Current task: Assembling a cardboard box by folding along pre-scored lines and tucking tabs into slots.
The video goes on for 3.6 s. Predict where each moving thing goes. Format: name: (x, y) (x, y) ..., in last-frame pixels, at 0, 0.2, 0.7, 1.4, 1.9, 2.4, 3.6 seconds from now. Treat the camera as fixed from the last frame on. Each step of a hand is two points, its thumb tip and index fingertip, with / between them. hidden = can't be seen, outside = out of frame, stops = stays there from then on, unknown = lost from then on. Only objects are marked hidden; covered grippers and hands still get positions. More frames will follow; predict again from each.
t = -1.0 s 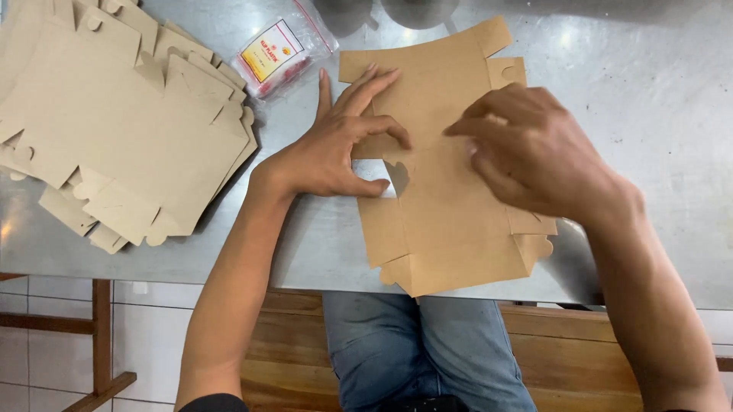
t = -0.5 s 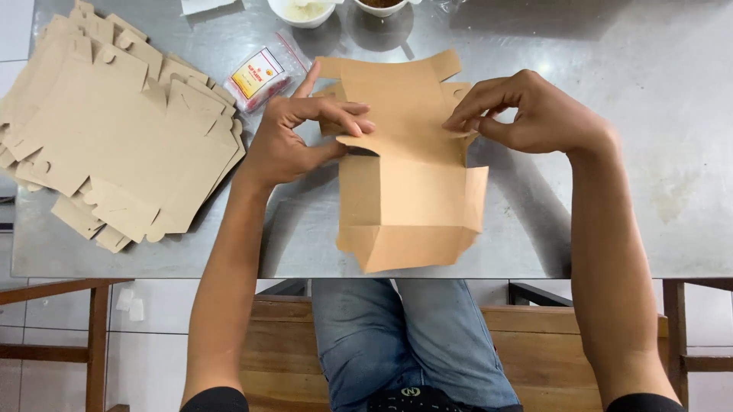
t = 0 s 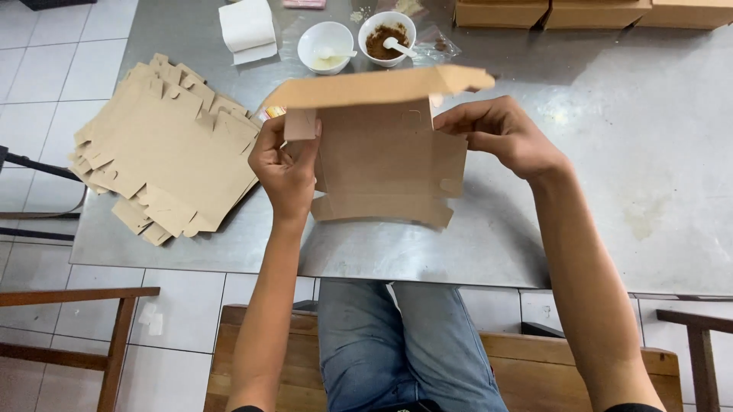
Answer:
brown cardboard box blank: (376, 132) (370, 119) (376, 158) (380, 165) (380, 167) (379, 172) (371, 201)
left hand: (316, 124)/(303, 115) (314, 127)/(304, 119) (340, 164)/(335, 157) (402, 170)/(389, 157) (409, 154)/(405, 124) (399, 133)/(391, 108) (407, 141)/(408, 113)
right hand: (467, 138)/(436, 131) (453, 117)/(427, 124) (425, 143)/(415, 136) (433, 146)/(436, 94) (427, 135)/(442, 101) (427, 162)/(422, 152) (453, 148)/(456, 136)

